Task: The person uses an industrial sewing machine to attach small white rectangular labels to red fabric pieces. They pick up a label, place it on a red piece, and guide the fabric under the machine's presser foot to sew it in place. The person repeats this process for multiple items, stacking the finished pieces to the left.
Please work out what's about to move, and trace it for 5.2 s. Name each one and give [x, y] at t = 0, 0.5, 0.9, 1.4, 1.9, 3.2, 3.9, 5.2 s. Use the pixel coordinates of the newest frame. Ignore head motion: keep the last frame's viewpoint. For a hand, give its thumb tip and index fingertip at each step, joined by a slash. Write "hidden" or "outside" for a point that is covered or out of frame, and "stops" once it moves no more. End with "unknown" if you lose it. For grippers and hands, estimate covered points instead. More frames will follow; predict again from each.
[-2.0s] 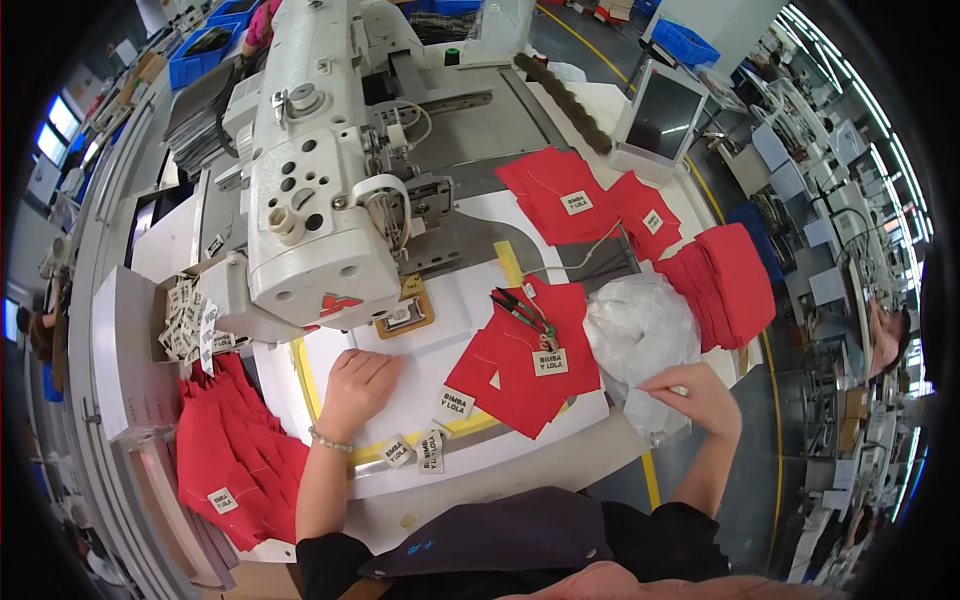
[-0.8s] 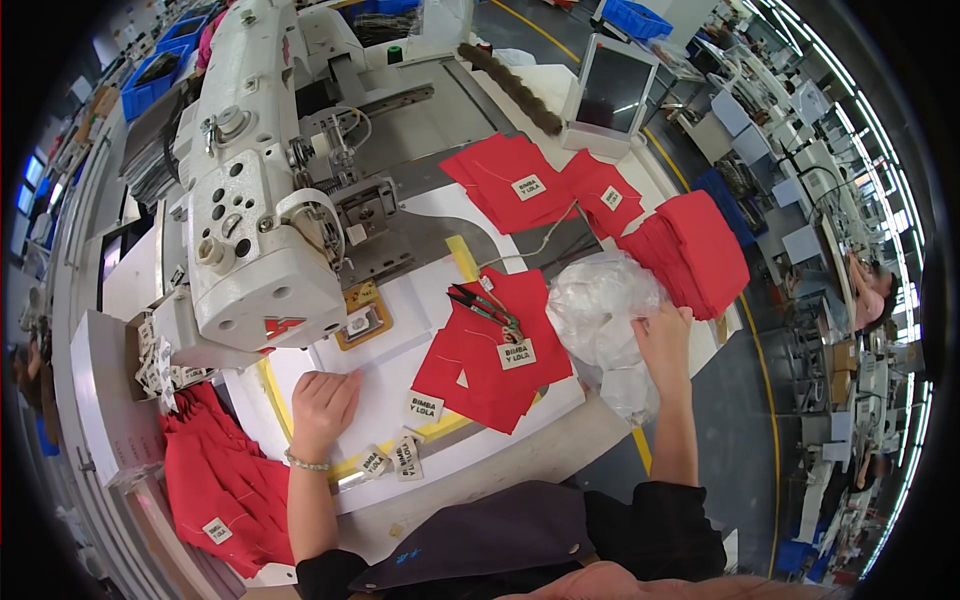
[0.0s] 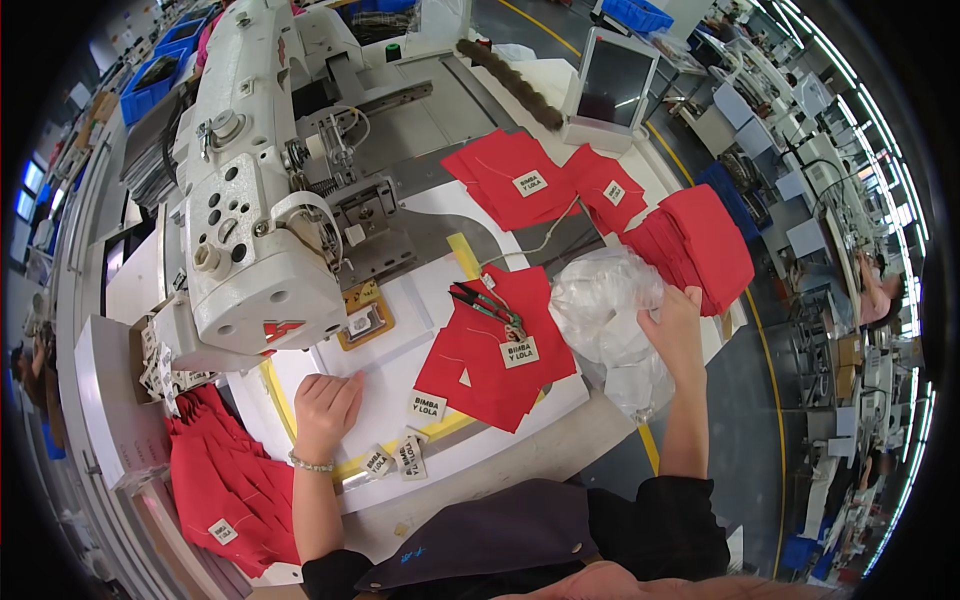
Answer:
small white paper slip: hidden hidden hidden hidden [470, 422] [465, 406] [653, 317] hidden
left hand: [356, 383]/[358, 379] [357, 383]/[360, 381] [358, 382]/[363, 377] [401, 399]/[402, 389] [436, 421]/[445, 404] [440, 406]/[441, 399] [349, 373]/[348, 365] [404, 395]/[375, 338]
right hand: [641, 311]/[649, 296] [627, 306]/[628, 295] [636, 299]/[637, 295] [632, 347]/[636, 344] [493, 415]/[501, 411] [482, 395]/[477, 396] [664, 306]/[663, 302] [414, 372]/[395, 332]

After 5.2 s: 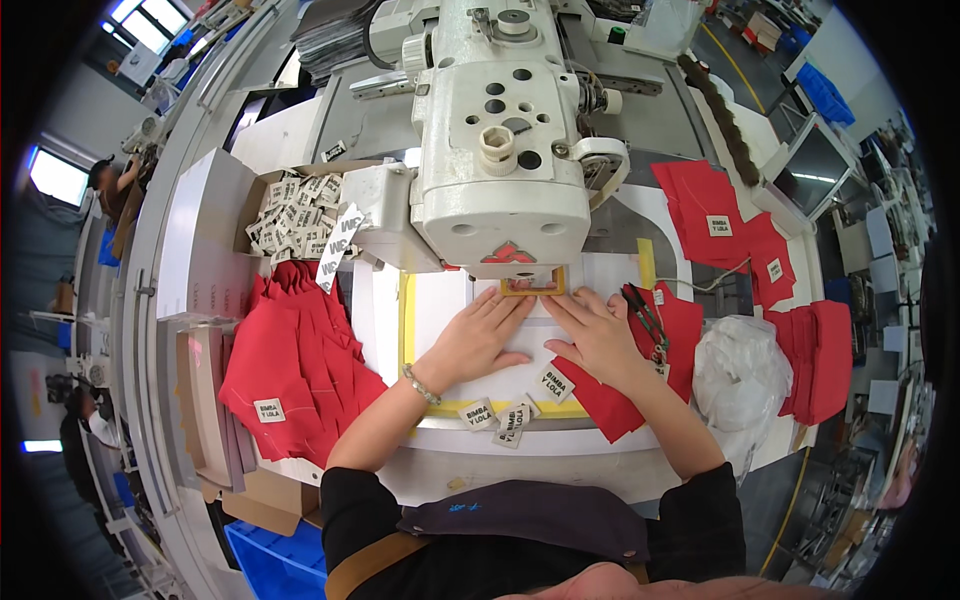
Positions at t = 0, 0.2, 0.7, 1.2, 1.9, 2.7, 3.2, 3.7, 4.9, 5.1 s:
red fabric piece: [830, 357] [830, 357] [830, 357] [830, 357] [833, 357] [840, 351] [632, 255] [634, 264] [623, 294] [608, 282]
left hand: [528, 361]/[529, 296] [534, 364]/[528, 294] [546, 354]/[526, 277] [545, 352]/[519, 278] [538, 380]/[533, 336] [569, 380]/[583, 339] [546, 342]/[563, 334] [586, 318]/[599, 311] [553, 338]/[570, 323] [538, 330]/[553, 313]
right hand: [549, 345]/[551, 300] [548, 343]/[550, 298] [545, 341]/[547, 298] [557, 349]/[559, 308] [820, 394]/[825, 384] [834, 369]/[838, 368] [608, 284]/[616, 279] [609, 289]/[615, 282] [649, 361]/[649, 336] [640, 339]/[635, 314]

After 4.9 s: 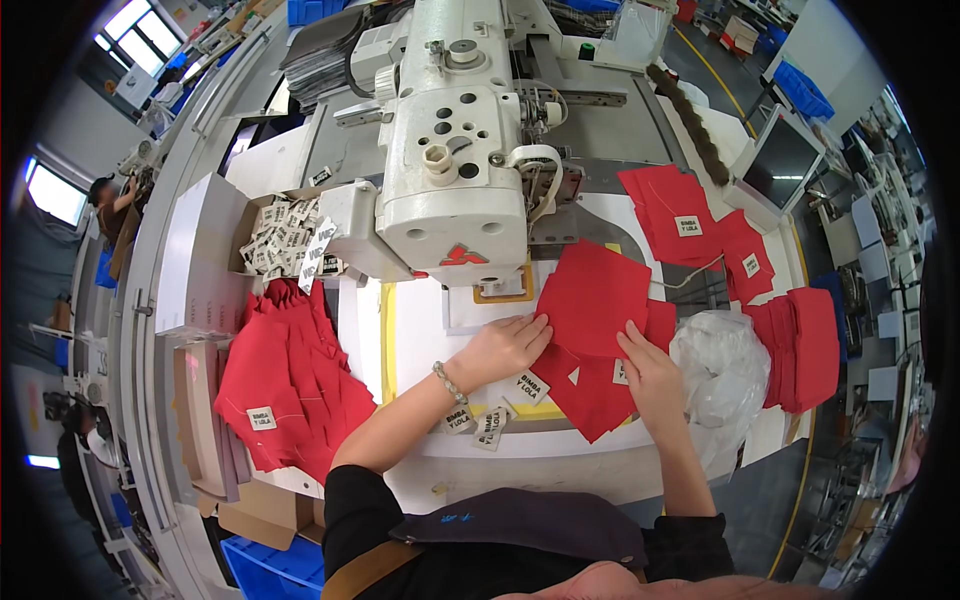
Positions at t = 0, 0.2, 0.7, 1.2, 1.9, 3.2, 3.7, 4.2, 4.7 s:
red fabric piece: [594, 298] [579, 288] [509, 287] [498, 293] [489, 294] stops
white BIMBA Y LOLA label: [492, 421] [492, 421] [492, 421] [492, 421] [492, 421] [492, 421] [492, 421] [498, 415] [493, 371]
left hand: [529, 344]/[545, 329] [515, 338]/[528, 321] [462, 329]/[472, 309] [461, 338]/[454, 316] [462, 339]/[457, 326] [457, 337]/[455, 330] [483, 381]/[483, 364] [495, 430]/[501, 406] [480, 358]/[492, 334]
right hand: [625, 362]/[623, 337] [614, 341]/[607, 316] [564, 314]/[550, 292] [569, 317]/[549, 302] [568, 319]/[546, 304] [562, 341]/[553, 320] [565, 346]/[556, 320] [534, 389]/[521, 368] [505, 361]/[497, 351]

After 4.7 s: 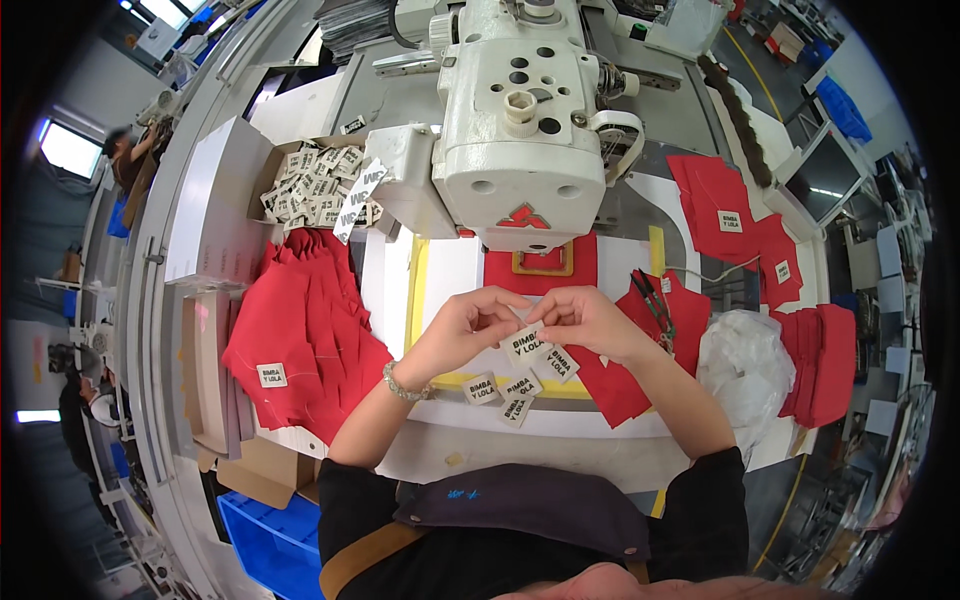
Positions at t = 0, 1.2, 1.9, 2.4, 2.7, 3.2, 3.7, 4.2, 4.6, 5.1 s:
white BIMBA Y LOLA label: [525, 343] [542, 260] [540, 259] [541, 259] [543, 259] [539, 262] [559, 261] [566, 353] [561, 358] [555, 364]
white BIMBA Y LOLA label: [514, 409] [514, 409] [514, 409] [514, 409] [514, 409] [514, 409] [515, 412] [528, 400] [532, 368] [547, 291]
left hand: [512, 329]/[527, 305] [521, 310]/[528, 264] [529, 317]/[528, 272] [523, 310]/[525, 270] [531, 313]/[536, 277] [537, 327]/[538, 301] [522, 409]/[518, 393] [528, 397]/[538, 389] [543, 354]/[559, 322] [533, 309]/[551, 278]
right hand: [538, 335]/[530, 323] [555, 256]/[555, 250] [555, 259]/[555, 246] [563, 274]/[550, 260] [562, 274]/[551, 264] [563, 276]/[554, 265] [580, 279]/[574, 269] [582, 373]/[575, 364] [557, 356]/[562, 344] [563, 293]/[557, 288]

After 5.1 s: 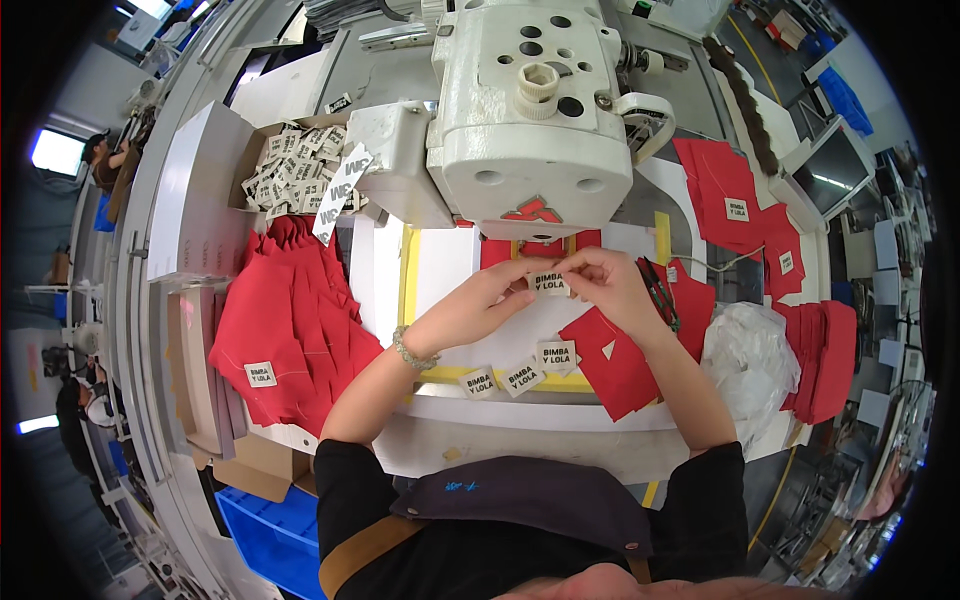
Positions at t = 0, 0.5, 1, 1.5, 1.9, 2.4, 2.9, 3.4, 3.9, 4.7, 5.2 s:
white BIMBA Y LOLA label: [549, 280] [545, 248] [548, 245] [542, 245] [539, 245] [547, 245] [549, 246] [550, 247] [544, 247] [543, 252] [539, 245]
left hand: [532, 299]/[552, 265] [515, 307]/[529, 268] [530, 307]/[534, 253] [525, 302]/[524, 250] [515, 292]/[516, 247] [526, 295]/[531, 252] [530, 296]/[537, 248] [533, 296]/[540, 250] [526, 293]/[529, 271] [521, 302]/[521, 291] [538, 361]/[549, 341]
right hand: [564, 280]/[557, 275] [563, 242]/[561, 237] [559, 236]/[560, 229] [557, 235]/[558, 225] [563, 248]/[561, 236] [572, 274]/[566, 261] [574, 278]/[567, 253] [574, 276]/[567, 253] [575, 287]/[562, 268] [565, 252]/[559, 232] [567, 251]/[564, 244]

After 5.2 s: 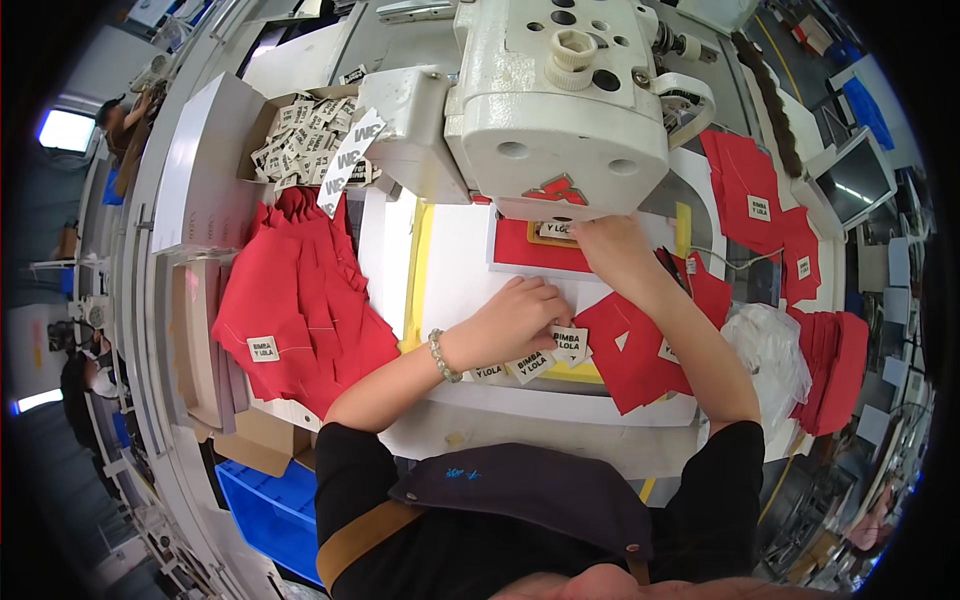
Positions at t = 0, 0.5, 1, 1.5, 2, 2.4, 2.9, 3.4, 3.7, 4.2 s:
white BIMBA Y LOLA label: [569, 343] [515, 308] [497, 310] [480, 312] [480, 312] [480, 312] [480, 312] [480, 312] [480, 312] hidden
white BIMBA Y LOLA label: [557, 228] [558, 227] [596, 323] [561, 398] stops
white BIMBA Y LOLA label: hidden [574, 346] [574, 346] [574, 349] [567, 284] [562, 232] stops
left hand: [549, 348]/[561, 327] [504, 307]/[495, 301] [523, 316]/[528, 297] [568, 346]/[579, 329] [552, 269]/[561, 260] [533, 270]/[545, 249] [549, 289]/[553, 249] [531, 274]/[532, 228] [545, 281]/[550, 233] [543, 288]/[556, 246]
right hand: [584, 236]/[582, 229] [577, 228]/[578, 220] [617, 324]/[622, 321] [594, 379]/[602, 366] [586, 273]/[588, 264] [577, 218]/[580, 212] [579, 216]/[582, 203] [580, 227]/[581, 213] [582, 244]/[582, 236] [581, 271]/[574, 248]

